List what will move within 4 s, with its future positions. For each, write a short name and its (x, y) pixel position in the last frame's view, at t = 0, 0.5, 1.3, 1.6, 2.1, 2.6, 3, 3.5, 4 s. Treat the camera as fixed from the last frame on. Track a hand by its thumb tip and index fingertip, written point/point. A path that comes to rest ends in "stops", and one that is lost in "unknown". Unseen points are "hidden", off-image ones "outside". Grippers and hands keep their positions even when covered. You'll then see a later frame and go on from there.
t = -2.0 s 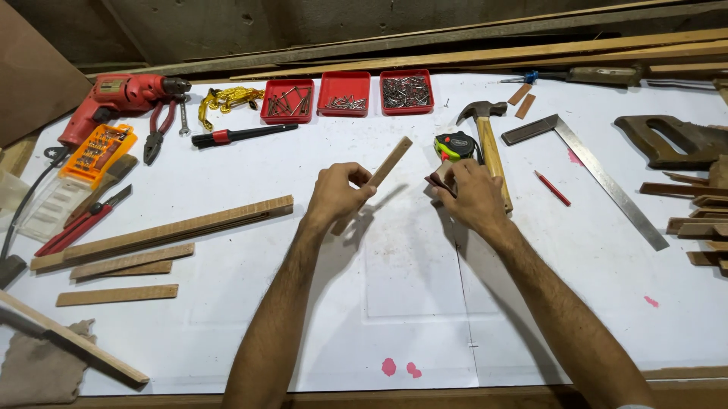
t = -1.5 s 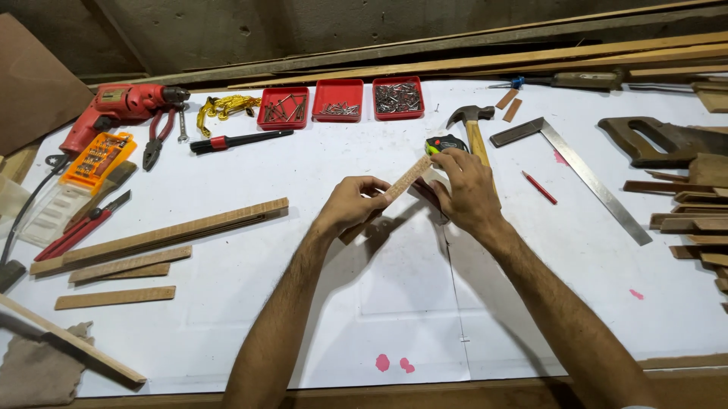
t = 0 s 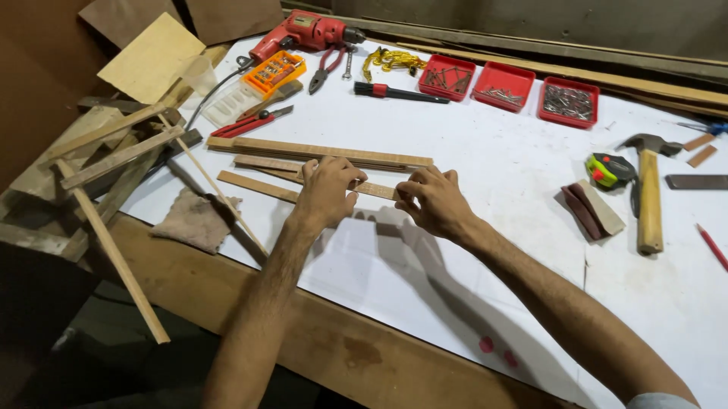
short flat wooden strip: (359, 186) (278, 171) (254, 180) (263, 185) stops
left hand: (351, 196)/(363, 185) (272, 168)/(278, 165) (294, 183)/(300, 171) (351, 186)/(356, 169) (487, 195)/(494, 179) (635, 240)/(649, 227) outside outside outside
right hand: (397, 206)/(403, 202) (310, 181)/(317, 181) (317, 185)/(319, 169) (373, 179)/(375, 158) (512, 196)/(521, 173) (685, 249)/(702, 232) outside outside outside

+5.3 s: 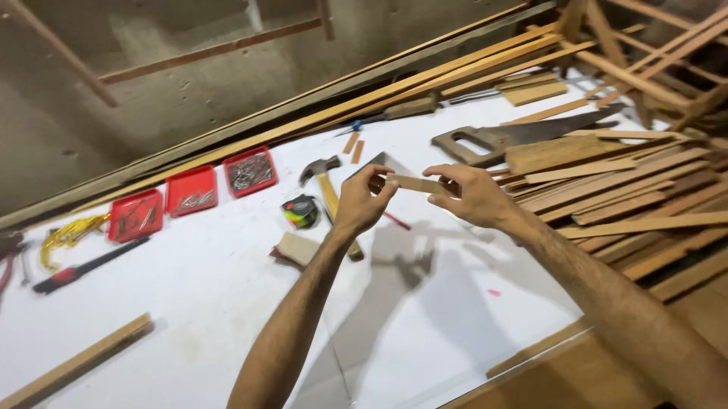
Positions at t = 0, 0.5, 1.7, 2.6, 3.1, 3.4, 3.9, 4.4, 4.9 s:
folded sandpaper: (296, 251) (296, 251) (280, 250) (267, 278) (293, 281) (287, 280) (295, 277) (315, 279) (301, 282)
short flat wooden strip: (419, 184) (289, 267) (266, 289) (251, 288) (269, 285) (270, 284) (274, 289) (279, 284) (271, 283)
left hand: (396, 183)/(391, 173) (256, 255)/(254, 245) (235, 285)/(235, 283) (246, 288)/(235, 292) (264, 290)/(239, 288) (268, 291)/(242, 283) (285, 292)/(244, 285) (266, 286)/(235, 268) (268, 287)/(234, 267)
right hand: (431, 200)/(428, 175) (293, 278)/(295, 262) (272, 271)/(271, 252) (257, 301)/(250, 289) (284, 304)/(281, 293) (278, 304)/(271, 291) (287, 300)/(287, 286) (310, 305)/(304, 294) (298, 305)/(290, 296)

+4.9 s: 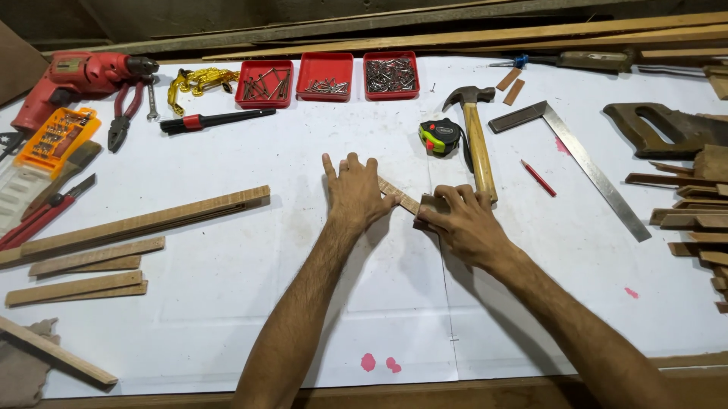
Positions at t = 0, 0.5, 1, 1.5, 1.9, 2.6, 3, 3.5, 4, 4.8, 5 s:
folded sandpaper: (431, 208) (424, 206) (431, 203) (440, 203) (437, 207) (405, 200) (366, 168) (371, 176) (379, 182) (441, 184) (431, 179)
short flat wooden strip: (402, 199) (399, 197) (402, 197) (402, 197) (399, 195) (381, 188) (355, 163) (358, 173) (364, 179) (388, 191) (379, 199)
left hand: (399, 202)/(366, 169) (398, 202)/(366, 171) (396, 201)/(367, 170) (396, 199)/(367, 170) (397, 198)/(366, 170) (348, 186)/(360, 165) (345, 181)/(356, 158) (349, 180)/(356, 150) (345, 184)/(352, 170) (415, 200)/(397, 198) (401, 211)/(386, 208)
right hand: (428, 230)/(420, 218) (424, 227)/(410, 212) (429, 224)/(421, 212) (435, 223)/(429, 211) (431, 225)/(428, 212) (398, 221)/(396, 209) (366, 185)/(358, 174) (370, 192)/(362, 181) (377, 200)/(371, 187) (435, 203)/(429, 190) (425, 198)/(420, 187)

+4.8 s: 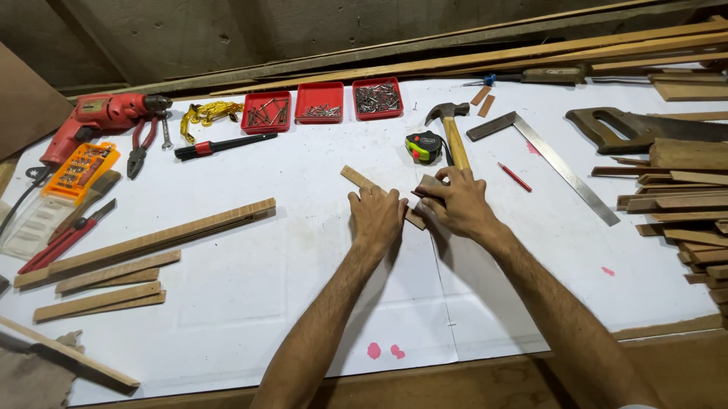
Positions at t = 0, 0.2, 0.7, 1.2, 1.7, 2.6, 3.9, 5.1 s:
folded sandpaper: (429, 187) (420, 184) (349, 178) (342, 166) (335, 169) (332, 163) (390, 178) (372, 185)
short flat wooden strip: (382, 197) (375, 205) (347, 211) (354, 216) (351, 222) (341, 207) (352, 195) (352, 200)
left hand: (406, 203)/(391, 203) (395, 214)/(381, 213) (345, 211)/(333, 205) (352, 216)/(326, 206) (342, 219)/(328, 211) (332, 205)/(326, 200) (346, 198)/(344, 194) (350, 201)/(347, 197)
right hand: (425, 204)/(419, 194) (416, 200)/(410, 191) (347, 194)/(341, 185) (337, 180)/(335, 170) (336, 185)/(330, 176) (329, 176)/(328, 167) (385, 196)/(380, 185) (372, 204)/(365, 192)

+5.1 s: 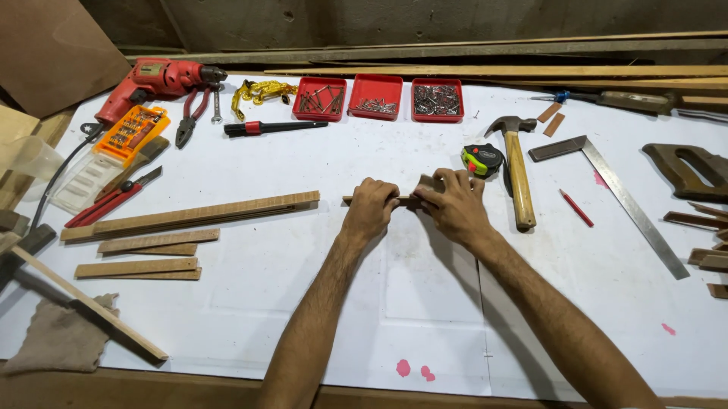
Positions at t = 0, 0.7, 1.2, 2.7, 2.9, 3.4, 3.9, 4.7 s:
folded sandpaper: (427, 189) (423, 187) (456, 197) (387, 159) (389, 163) (386, 165) (420, 192) (434, 200)
short flat wooden strip: (402, 201) (400, 199) (410, 200) (375, 165) (377, 165) (377, 169) (405, 189) (417, 197)
left hand: (400, 202)/(397, 197) (397, 201)/(395, 197) (403, 202)/(405, 198) (370, 169)/(368, 155) (366, 174)/(366, 153) (374, 175)/(369, 157) (404, 191)/(382, 171) (395, 195)/(397, 174)
right hand: (423, 208)/(418, 195) (419, 206)/(414, 192) (451, 216)/(446, 204) (382, 174)/(377, 164) (387, 181)/(381, 170) (384, 186)/(380, 172) (420, 211)/(409, 197) (430, 218)/(424, 205)

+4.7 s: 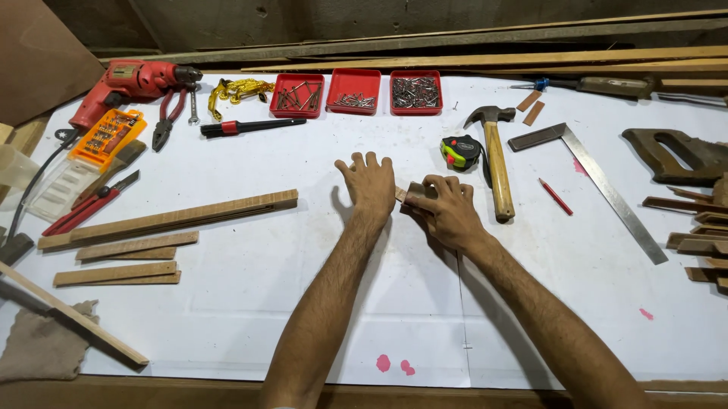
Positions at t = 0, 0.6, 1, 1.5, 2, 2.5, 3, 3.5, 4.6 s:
folded sandpaper: (416, 197) (453, 212) (446, 199) (411, 213) (396, 176) (388, 175) (383, 163) (376, 160) (412, 224)
short flat wooden strip: (400, 194) (403, 196) (396, 200) (394, 198) (395, 201) (395, 206) (396, 206) (397, 210) (395, 200)
left hand: (379, 194)/(380, 172) (391, 188)/(395, 184) (399, 190)/(391, 187) (383, 189)/(385, 190) (392, 217)/(385, 172) (397, 218)/(354, 161) (397, 217)/(355, 167) (397, 221)/(355, 167) (388, 241)/(374, 180)
right hand: (412, 215)/(406, 202) (450, 230)/(442, 218) (441, 217)/(436, 205) (403, 231)/(402, 220) (396, 193)/(388, 180) (384, 190)/(381, 182) (379, 180)/(376, 169) (373, 175)/(370, 168) (407, 240)/(404, 230)

